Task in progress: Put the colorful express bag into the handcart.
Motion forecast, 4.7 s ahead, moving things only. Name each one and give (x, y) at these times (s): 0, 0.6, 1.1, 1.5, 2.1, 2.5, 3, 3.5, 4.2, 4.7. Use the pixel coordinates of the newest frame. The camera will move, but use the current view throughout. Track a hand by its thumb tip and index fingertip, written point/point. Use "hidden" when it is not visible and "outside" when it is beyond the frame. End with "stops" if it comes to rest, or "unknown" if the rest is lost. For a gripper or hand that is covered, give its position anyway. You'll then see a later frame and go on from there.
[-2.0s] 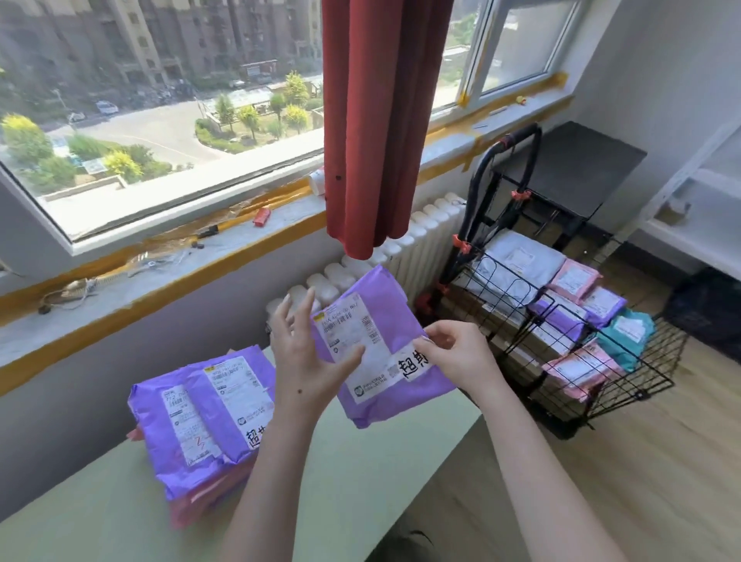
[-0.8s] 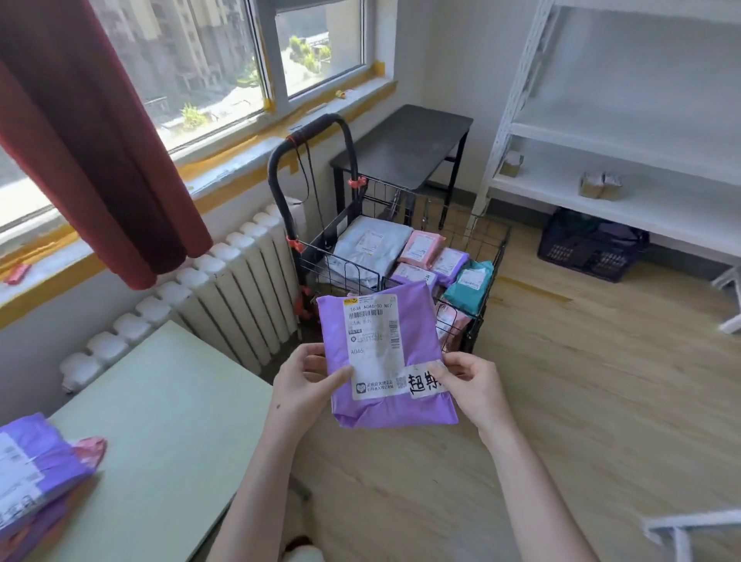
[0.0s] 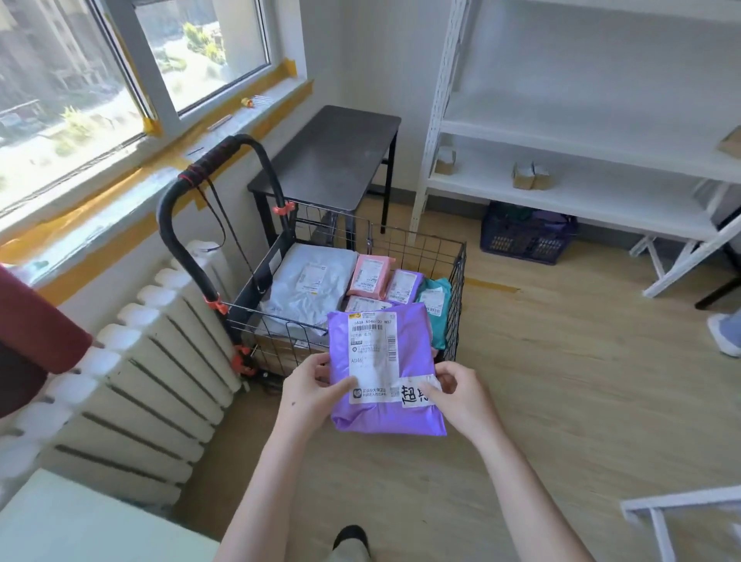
purple mailer bag with side sticker: (384, 369) (397, 301) (385, 309) (371, 346) (363, 361) (363, 362) (363, 353) (360, 351) stops
left hand: (353, 379)/(338, 356) (362, 329)/(336, 307) (351, 302)/(348, 296) (356, 329)/(347, 330) (351, 343)/(342, 343) (351, 339)/(342, 339) (350, 330)/(345, 326) (401, 338)/(394, 337) (394, 338)/(391, 342) (393, 340)/(392, 338)
right hand: (418, 383)/(424, 385) (432, 307)/(428, 300) (409, 297)/(406, 293) (388, 324)/(390, 322) (387, 356)/(388, 353) (388, 354)/(393, 357) (398, 352)/(402, 349) (416, 359)/(423, 360) (426, 352)/(435, 352) (416, 352)/(438, 350)

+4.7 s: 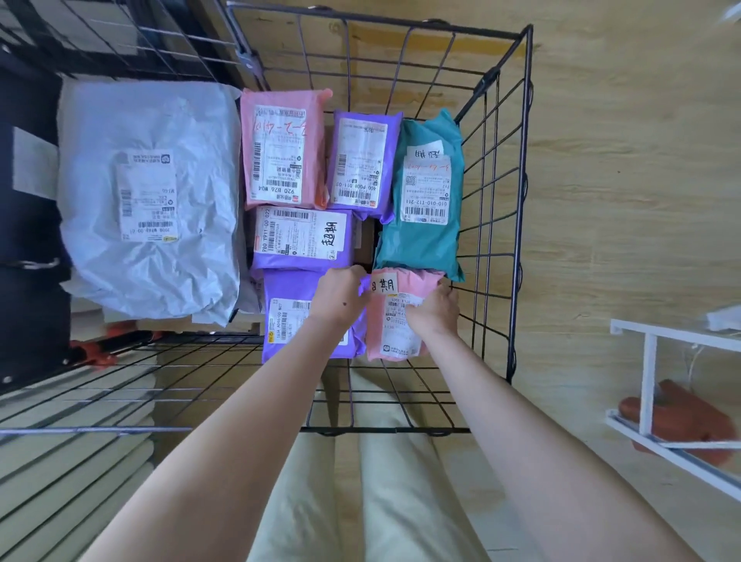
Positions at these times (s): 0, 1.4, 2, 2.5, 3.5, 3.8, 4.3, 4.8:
pink mailer bag with white label: (402, 313) (410, 360) stops

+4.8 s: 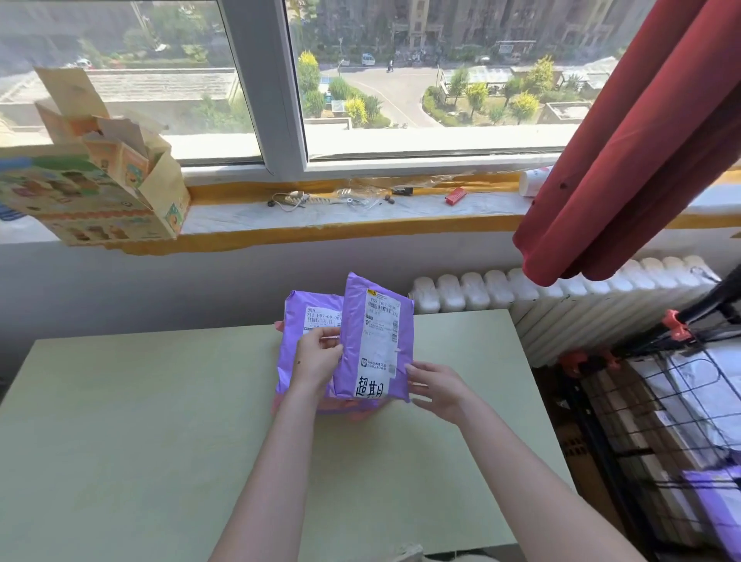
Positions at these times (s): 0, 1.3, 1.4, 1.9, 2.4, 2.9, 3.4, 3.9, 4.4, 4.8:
purple mailer bag with long label: (377, 341) (705, 392) outside outside outside outside outside outside outside (733, 510)
left hand: (334, 350)/(341, 335) (639, 381)/(657, 351) (712, 418)/(738, 389) outside outside outside outside outside outside (725, 467)/(714, 453)
right hand: (402, 370)/(400, 366) outside outside outside outside outside outside outside outside outside

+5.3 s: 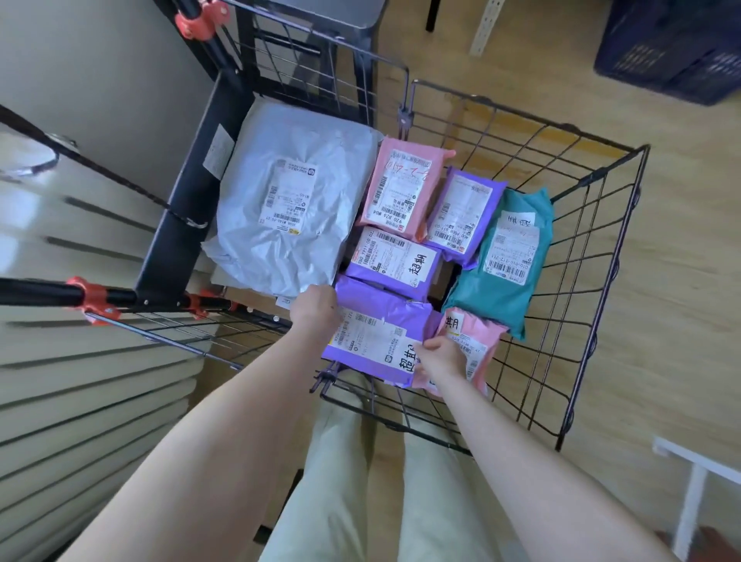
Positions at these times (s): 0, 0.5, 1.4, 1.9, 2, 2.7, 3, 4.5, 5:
left hand: (331, 312)/(326, 309) (384, 337)/(381, 323) unknown
right hand: (419, 347)/(419, 356) (447, 352)/(439, 340) unknown

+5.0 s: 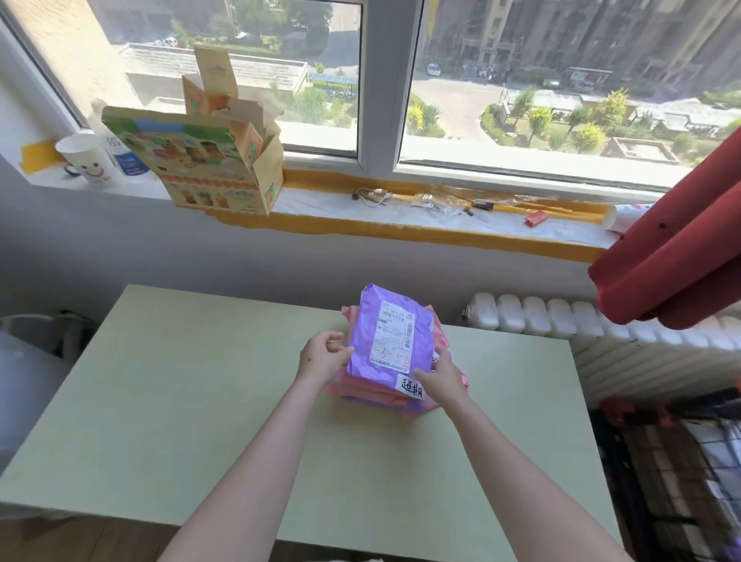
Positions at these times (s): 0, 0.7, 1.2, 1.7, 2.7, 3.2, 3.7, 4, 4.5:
purple mailer bag with red writing: (391, 340) (433, 289) (514, 263) (635, 367) outside outside outside outside outside
left hand: (350, 351)/(340, 339) (384, 300)/(380, 293) (439, 267)/(437, 248) (531, 345)/(558, 323) outside outside outside outside outside
right hand: (415, 375)/(429, 350) (468, 328)/(470, 311) (566, 324)/(584, 301) (690, 466)/(723, 446) outside outside outside outside outside

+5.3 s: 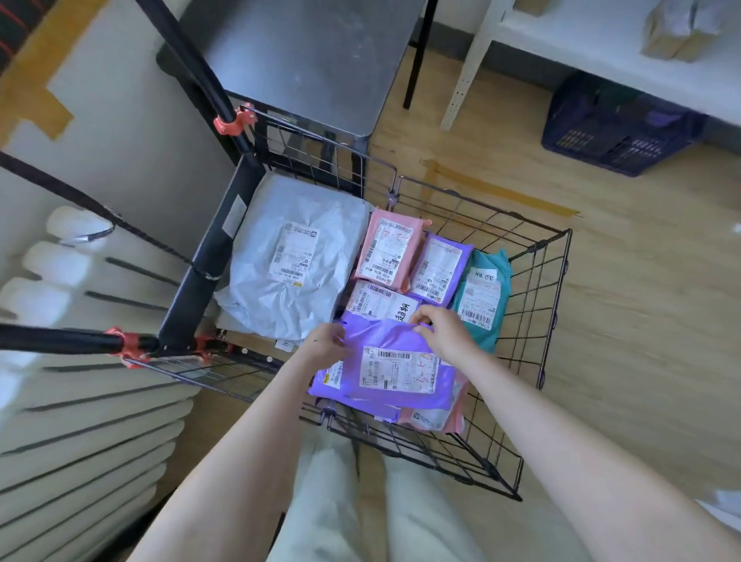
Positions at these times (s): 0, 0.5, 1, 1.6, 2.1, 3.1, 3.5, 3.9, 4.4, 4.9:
purple mailer bag with red writing: (396, 366) (382, 330) (382, 327) (386, 330) (386, 330) (386, 330) (386, 330) (386, 330) hidden hidden
left hand: (346, 354)/(343, 349) (336, 317)/(338, 314) (337, 300)/(341, 296) (389, 279)/(400, 281) (423, 313)/(434, 318) outside unknown
right hand: (415, 328)/(411, 325) (417, 337)/(442, 329) (417, 341)/(420, 324) (445, 311)/(439, 296) (498, 322)/(475, 306) outside unknown

